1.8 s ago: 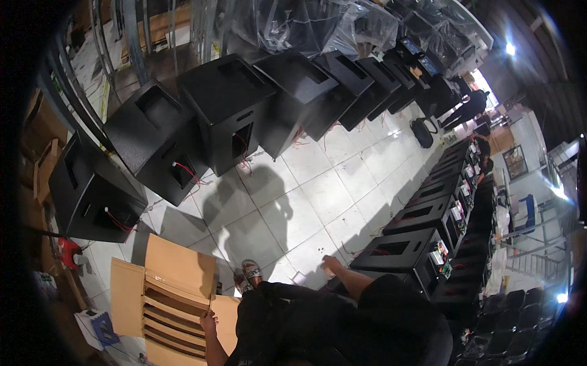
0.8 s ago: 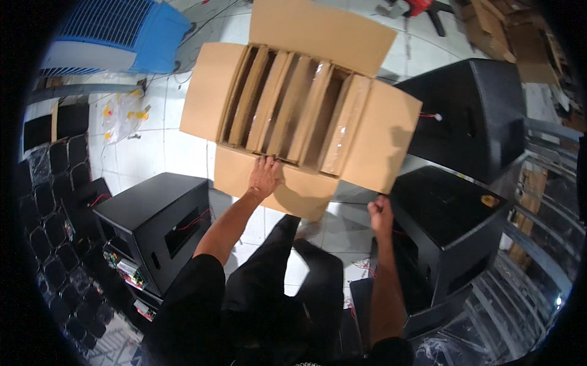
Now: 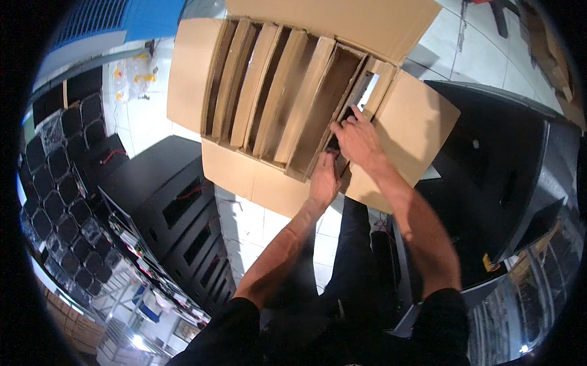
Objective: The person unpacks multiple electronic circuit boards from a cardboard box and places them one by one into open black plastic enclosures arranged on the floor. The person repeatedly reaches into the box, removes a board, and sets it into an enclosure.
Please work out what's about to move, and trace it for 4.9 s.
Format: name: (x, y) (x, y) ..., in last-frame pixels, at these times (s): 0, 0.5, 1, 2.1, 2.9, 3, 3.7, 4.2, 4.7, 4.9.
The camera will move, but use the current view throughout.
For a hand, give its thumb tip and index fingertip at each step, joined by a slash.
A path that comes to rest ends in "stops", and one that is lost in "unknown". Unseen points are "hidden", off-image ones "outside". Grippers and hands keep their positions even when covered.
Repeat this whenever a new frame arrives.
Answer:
large open cardboard box: (298, 99) (298, 99) (298, 99) (298, 99) (298, 99) (298, 99) (290, 104) (282, 115) (272, 155) (269, 169)
circuit board on black plate: (356, 105) (352, 124) (355, 130) (393, 270) (565, 173) (564, 173) (565, 188) stops
cardboard sleeve with red arrow: (327, 110) (327, 110) (327, 110) (327, 110) (327, 110) (327, 110) (327, 110) (329, 121) (310, 155) (301, 171)
cardboard sleeve with red arrow: (361, 114) (359, 133) (359, 133) (359, 133) (359, 133) (359, 133) (359, 133) (360, 126) (339, 157) (330, 173)
left hand: (342, 169)/(336, 153) (341, 169)/(330, 161) (328, 182)/(326, 177) (317, 203)/(338, 204) (539, 128)/(537, 119) (540, 127)/(539, 118) (253, 150)/(245, 143) (251, 152)/(232, 134) (247, 185)/(227, 170) (243, 196)/(225, 181)
right hand: (344, 134)/(343, 129) (360, 101)/(371, 95) (355, 120)/(371, 119) (435, 275)/(437, 257) (553, 179)/(549, 171) (553, 180)/(548, 173) (347, 175)/(362, 171) (336, 161)/(369, 154) (328, 189)/(345, 180) (327, 201)/(333, 199)

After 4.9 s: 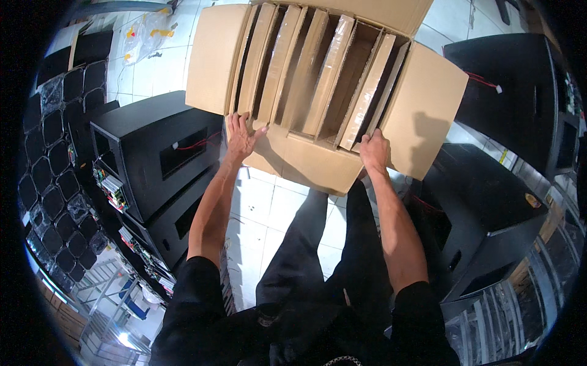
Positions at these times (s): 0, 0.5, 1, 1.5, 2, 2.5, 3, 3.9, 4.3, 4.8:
large open cardboard box: (316, 78) (304, 101) (293, 102) (288, 102) (296, 110) stops
cardboard sleeve with red arrow: (351, 84) (339, 104) (348, 99) (313, 117) (224, 87) (239, 97) (251, 116) stops
cardboard sleeve with red arrow: (379, 93) (373, 117) (376, 108) (366, 128) (257, 91) (297, 94) (299, 135) stops
cardboard sleeve with red arrow: hidden hidden hidden hidden (357, 109) (357, 109) (357, 109) (368, 98) (369, 104) (362, 111)
left hand: (266, 131)/(246, 113) (279, 137)/(256, 123) (285, 150)/(270, 134) (281, 150)/(271, 136) (209, 138)/(214, 126) (284, 164)/(257, 135) (336, 176)/(335, 168) (356, 135)/(359, 130) (358, 153)/(357, 147) (345, 142)/(340, 131)
right hand: (369, 134)/(374, 135) (372, 156)/(386, 153) (355, 135)/(375, 128) (339, 174)/(348, 163) (236, 131)/(244, 121) (304, 131)/(317, 121) (362, 135)/(361, 130) (369, 112)/(371, 111) (366, 116)/(371, 117) (362, 121)/(365, 124)

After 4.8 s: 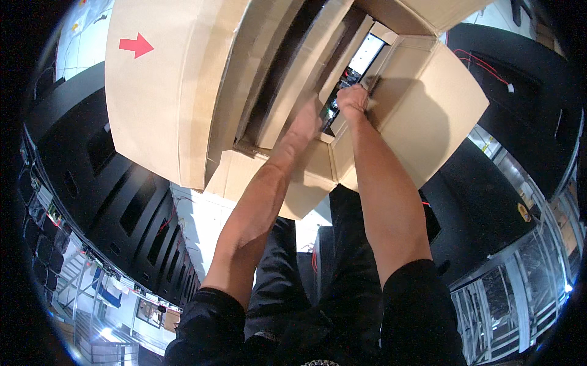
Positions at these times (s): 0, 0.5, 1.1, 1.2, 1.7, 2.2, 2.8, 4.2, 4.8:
large open cardboard box: (298, 78) (298, 78) (298, 78) (298, 78) (298, 78) (298, 78) (298, 78) (266, 168) (255, 209)
circuit board on black plate: (351, 77) (352, 98) (375, 90) (378, 95) (345, 114) (379, 195) (480, 263) hidden hidden
cardboard sleeve with red arrow: (362, 81) (312, 201) stops
left hand: (321, 114)/(316, 100) (319, 127)/(316, 115) (366, 102)/(365, 99) (367, 98)/(363, 94) (361, 86)/(373, 63) (326, 147)/(325, 145) (248, 240)/(244, 228) (274, 208)/(274, 199) (292, 208)/(290, 197)
right hand: (345, 88)/(347, 93) (349, 94)/(358, 94) (357, 102)/(355, 105) (358, 105)/(353, 107) (346, 120)/(353, 119) (401, 233)/(403, 222) (484, 281)/(487, 273) (308, 141)/(313, 135) (289, 170)/(290, 163)

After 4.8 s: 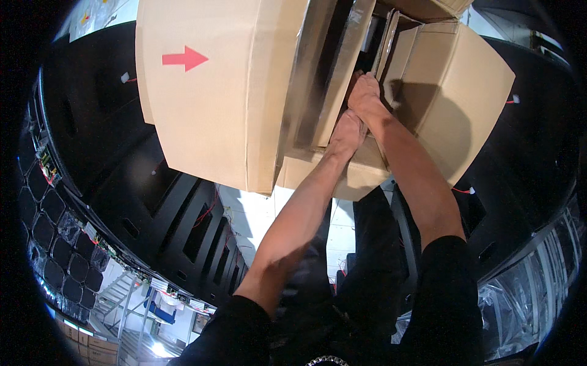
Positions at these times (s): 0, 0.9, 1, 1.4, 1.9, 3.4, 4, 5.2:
large open cardboard box: (326, 78) (326, 78) (326, 78) (326, 78) (326, 78) (355, 106) (324, 206) (317, 249)
circuit board on black plate: (367, 50) (364, 79) (372, 79) (433, 168) (525, 287) (539, 240) (524, 290) hidden
left hand: (371, 128)/(365, 119) (356, 133)/(342, 115) (358, 138)/(343, 123) (301, 198)/(301, 188) (282, 231)/(277, 224) (343, 182)/(336, 160) (333, 229)/(326, 216) (334, 248)/(334, 237)
right hand: (355, 92)/(354, 86) (368, 85)/(372, 85) (373, 89)/(375, 89) (439, 183)/(431, 174) (509, 294)/(515, 279) (531, 242)/(529, 239) (344, 212)/(359, 193) (336, 214)/(341, 203)

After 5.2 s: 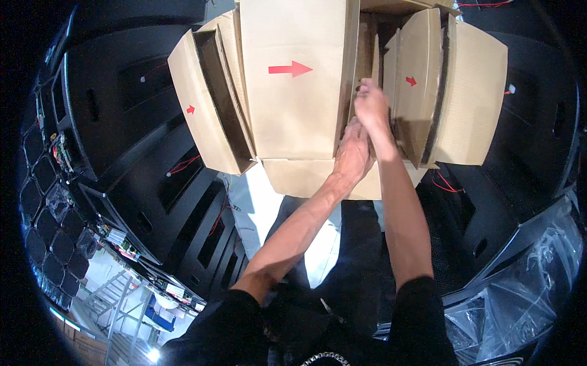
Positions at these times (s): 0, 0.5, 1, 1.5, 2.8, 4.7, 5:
large open cardboard box: (339, 87) (339, 87) (339, 87) (339, 87) (339, 87) (329, 105) (329, 130)
circuit board on black plate: hidden hidden hidden (359, 69) (484, 240) (522, 263) (522, 263)
left hand: (368, 145)/(366, 124) (357, 144)/(351, 130) (361, 127)/(356, 121) (362, 133)/(360, 118) (418, 235)/(425, 216) (358, 162)/(359, 153) (340, 191)/(341, 183)
right hand: (364, 92)/(368, 83) (350, 85)/(354, 84) (345, 91)/(344, 85) (354, 81)/(358, 80) (479, 282)/(472, 273) (379, 169)/(386, 152) (340, 165)/(359, 144)

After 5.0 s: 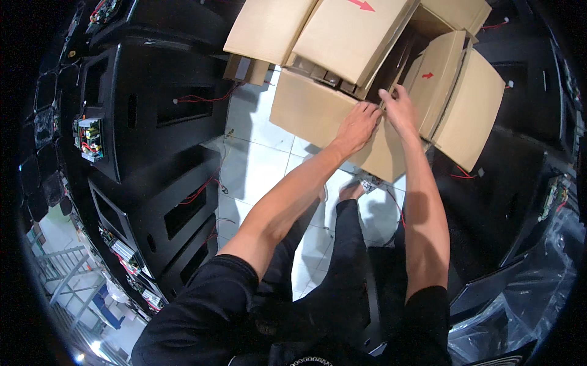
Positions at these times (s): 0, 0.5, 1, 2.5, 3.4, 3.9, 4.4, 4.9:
large open cardboard box: (376, 59) (360, 123) stops
cardboard sleeve with red arrow: (353, 32) (335, 72) (245, 70) (242, 51) (250, 51) (245, 44) (231, 40) (205, 34)
cardboard sleeve with red arrow: hidden hidden (361, 107) (397, 136) stops
left hand: (374, 127)/(379, 114) (340, 120)/(338, 80) (229, 122)/(224, 108) (344, 171)/(344, 150) (230, 78)/(229, 76) (233, 82)/(228, 79) (226, 89)/(223, 87) (177, 91)/(177, 89)
right hand: (381, 93)/(396, 85) (351, 129)/(363, 115) (345, 127)/(372, 124) (361, 131)/(362, 124) (374, 124)/(369, 126) (370, 128)/(364, 127) (367, 132)/(360, 129) (359, 137)/(357, 139)

